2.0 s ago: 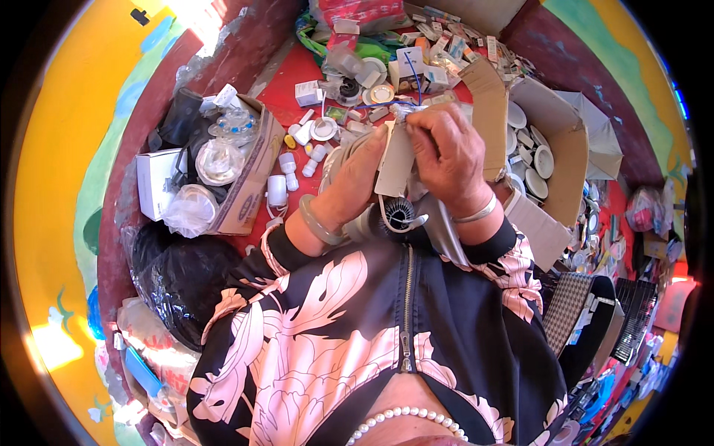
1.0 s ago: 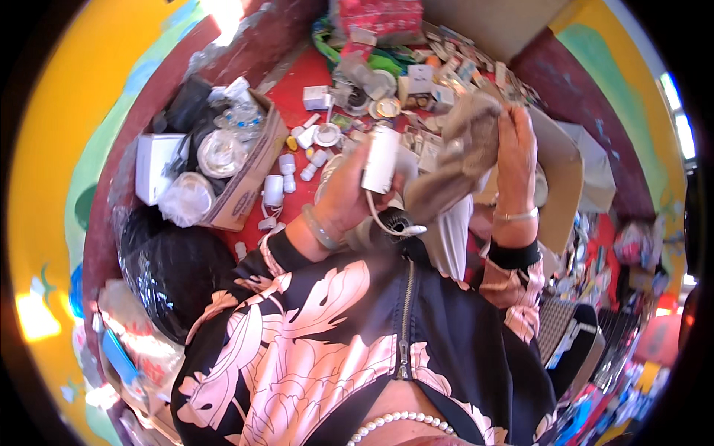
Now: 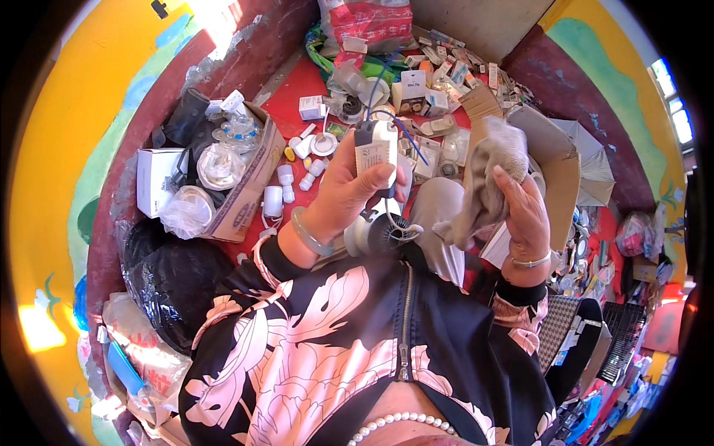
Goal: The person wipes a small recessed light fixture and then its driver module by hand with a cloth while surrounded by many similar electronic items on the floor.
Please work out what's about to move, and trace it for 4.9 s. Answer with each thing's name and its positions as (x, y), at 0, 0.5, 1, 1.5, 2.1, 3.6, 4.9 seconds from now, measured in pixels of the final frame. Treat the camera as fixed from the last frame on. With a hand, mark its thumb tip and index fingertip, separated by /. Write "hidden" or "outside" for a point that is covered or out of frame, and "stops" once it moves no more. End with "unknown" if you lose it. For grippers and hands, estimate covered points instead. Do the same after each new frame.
white LED driver module with blue wires: (376, 156) (400, 176) (401, 177) (407, 190) (403, 193) (379, 163) (372, 157)
gray-beige cleaning cloth: (489, 178) (430, 198) (432, 207) (431, 223) (424, 216) (456, 194) (413, 192)
left hand: (386, 166)/(387, 136) (405, 200)/(399, 165) (409, 205)/(404, 160) (411, 220)/(407, 182) (408, 213)/(407, 183) (361, 149)/(386, 142) (348, 138)/(382, 139)
right hand: (504, 167)/(491, 157) (451, 186)/(432, 168) (445, 186)/(428, 162) (438, 190)/(423, 171) (430, 184)/(419, 171) (499, 174)/(482, 153) (423, 188)/(415, 172)

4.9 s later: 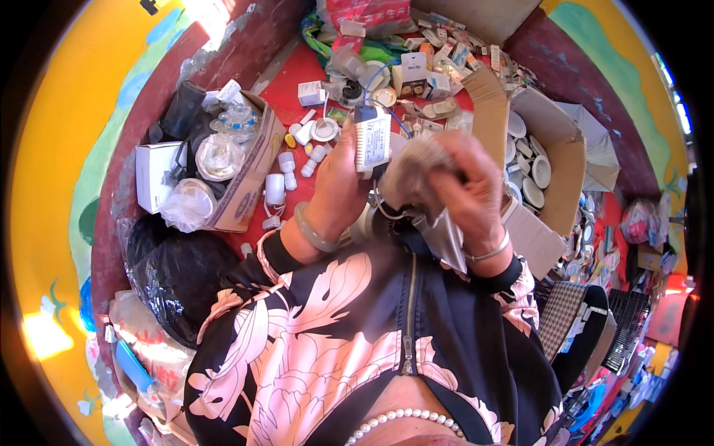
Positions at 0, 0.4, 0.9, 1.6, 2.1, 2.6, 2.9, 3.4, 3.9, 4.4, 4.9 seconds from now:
white LED driver module with blue wires: (373, 140) (377, 136) (363, 142) (363, 150) (373, 152) (379, 150) (381, 152) (380, 155) (381, 158) stops
gray-beige cleaning cloth: (416, 176) (379, 178) (438, 162) (410, 159) (413, 174) (408, 175) (411, 177) (421, 169) (420, 182) (421, 195) (425, 186)
left hand: (346, 122)/(382, 122) (347, 129)/(382, 128) (341, 121)/(373, 125) (349, 133)/(372, 137) (351, 124)/(380, 136) (365, 132)/(391, 145) (370, 135)/(391, 147) (364, 127)/(385, 142) (366, 127)/(387, 147) (367, 131)/(389, 151) (370, 133)/(396, 154)
right hand: (427, 172)/(418, 155) (389, 182)/(380, 164) (450, 159)/(443, 136) (429, 188)/(414, 175) (426, 174)/(418, 152) (408, 176)/(409, 161) (407, 181)/(410, 173) (434, 173)/(432, 162) (415, 182)/(416, 170) (415, 193)/(411, 183) (419, 177)/(420, 170)

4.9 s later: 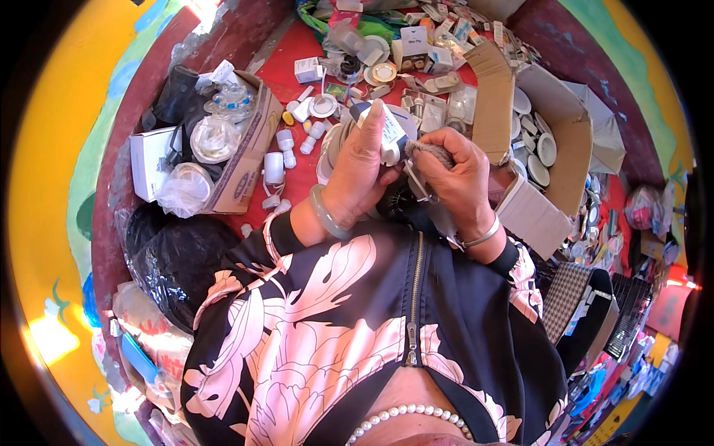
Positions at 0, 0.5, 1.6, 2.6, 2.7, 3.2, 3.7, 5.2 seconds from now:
white LED driver module with blue wires: (386, 132) (388, 136) (386, 134) (405, 146) (407, 146) (370, 101) (335, 103) (394, 118)
gray-beige cleaning cloth: (430, 159) (426, 146) (435, 147) (479, 132) (456, 118) (589, 136) (569, 148) (421, 109)
left hand: (369, 103)/(398, 126) (367, 102)/(396, 119) (388, 105)/(402, 129) (424, 170)/(432, 134) (431, 185)/(444, 148) (369, 86)/(392, 90) (338, 108)/(350, 81) (393, 145)/(409, 98)
right hand: (423, 150)/(424, 143) (437, 150)/(432, 133) (434, 161)/(426, 143) (517, 144)/(509, 101) (464, 170)/(464, 119) (640, 171)/(640, 139) (608, 164)/(606, 124) (404, 156)/(412, 107)

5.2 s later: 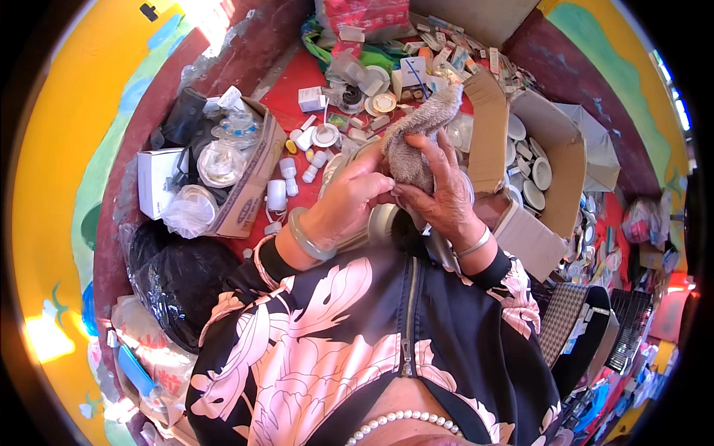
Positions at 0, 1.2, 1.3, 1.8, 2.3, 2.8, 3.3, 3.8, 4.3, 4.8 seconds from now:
white LED driver module with blue wires: (393, 154) (419, 167) (416, 163) (426, 176) (424, 177) (411, 159) (409, 147) (397, 157) (396, 161) (388, 156)
gray-beige cleaning cloth: (417, 145) (455, 188) (436, 188) (437, 193) (434, 188) (449, 178) (412, 176) (403, 227) (417, 180) (383, 207)
left hand: (391, 179)/(407, 135) (406, 181)/(411, 143) (404, 182)/(410, 144) (408, 191)/(425, 160) (409, 196)/(425, 163) (397, 158)/(408, 137) (394, 157)/(401, 133) (381, 147)/(396, 132) (383, 144)/(407, 141) (371, 141)/(394, 142)
right hand: (401, 189)/(409, 143) (492, 163)/(472, 152) (466, 178)/(454, 151) (451, 180)/(441, 148) (450, 181)/(438, 152) (475, 157)/(475, 134) (417, 181)/(414, 156) (420, 222)/(406, 206) (425, 158)/(424, 139) (395, 212)/(381, 204)

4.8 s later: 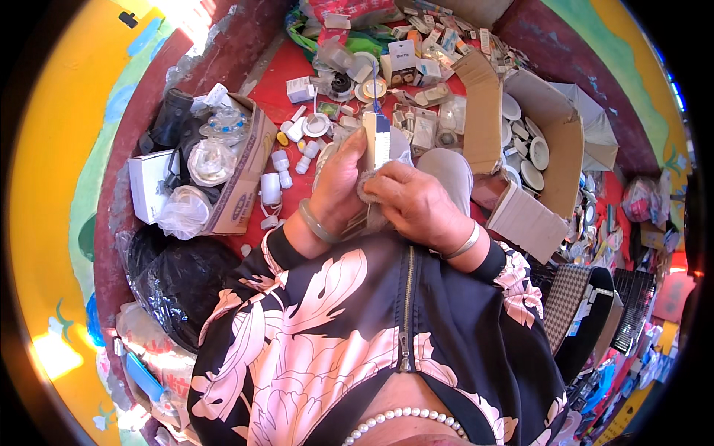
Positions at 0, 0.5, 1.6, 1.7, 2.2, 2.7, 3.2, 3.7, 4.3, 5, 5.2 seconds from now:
white LED driver module with blue wires: (377, 142) (372, 146) (395, 155) (395, 155) (398, 153) (401, 154) (402, 151) (398, 154) (394, 156) (375, 134) (376, 132)
gray-beige cleaning cloth: (375, 195) (376, 207) (415, 172) (415, 171) (419, 169) (418, 178) (417, 200) (419, 188) (428, 192) (404, 158) (389, 162)
left hand: (358, 127)/(383, 127) (366, 145)/(374, 124) (391, 167)/(401, 134) (390, 166)/(402, 133) (397, 165)/(404, 134) (403, 173)/(401, 135) (394, 168)/(404, 133) (391, 170)/(401, 135) (394, 171)/(396, 133) (353, 118)/(392, 116) (356, 120)/(393, 121)
right hand: (388, 199)/(372, 192) (386, 210)/(373, 195) (431, 188)/(421, 177) (430, 190)/(419, 180) (425, 194)/(418, 179) (428, 190)/(418, 175) (433, 195)/(425, 180) (435, 193)/(430, 175) (438, 186)/(434, 168) (411, 147)/(404, 121) (397, 155)/(383, 139)

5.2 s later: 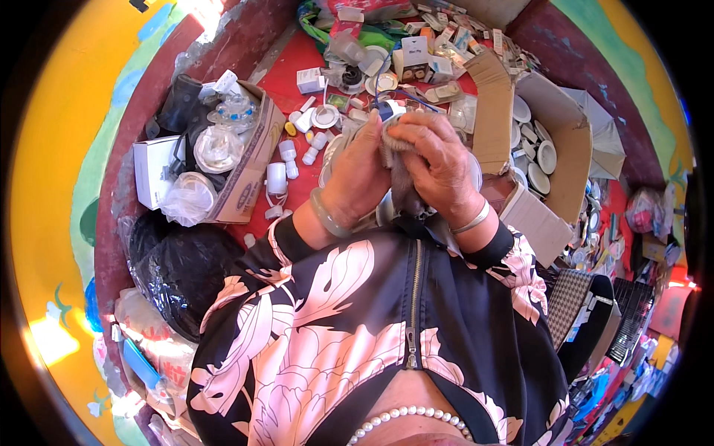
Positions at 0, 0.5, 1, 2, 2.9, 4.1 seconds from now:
white LED driver module with blue wires: (389, 125) (384, 131) (392, 136) (403, 140) (397, 136) (396, 141)
gray-beige cleaning cloth: (403, 156) (417, 195) (405, 187) (430, 184) (440, 171) (417, 182)
left hand: (370, 112)/(407, 115) (358, 110)/(389, 111) (376, 114)/(396, 120) (405, 161)/(412, 127) (380, 116)/(405, 115) (380, 123)/(404, 122)
right hand: (410, 149)/(397, 132) (422, 186)/(415, 166) (410, 174)/(403, 159) (439, 169)/(432, 152) (456, 155)/(446, 136) (434, 172)/(423, 161)

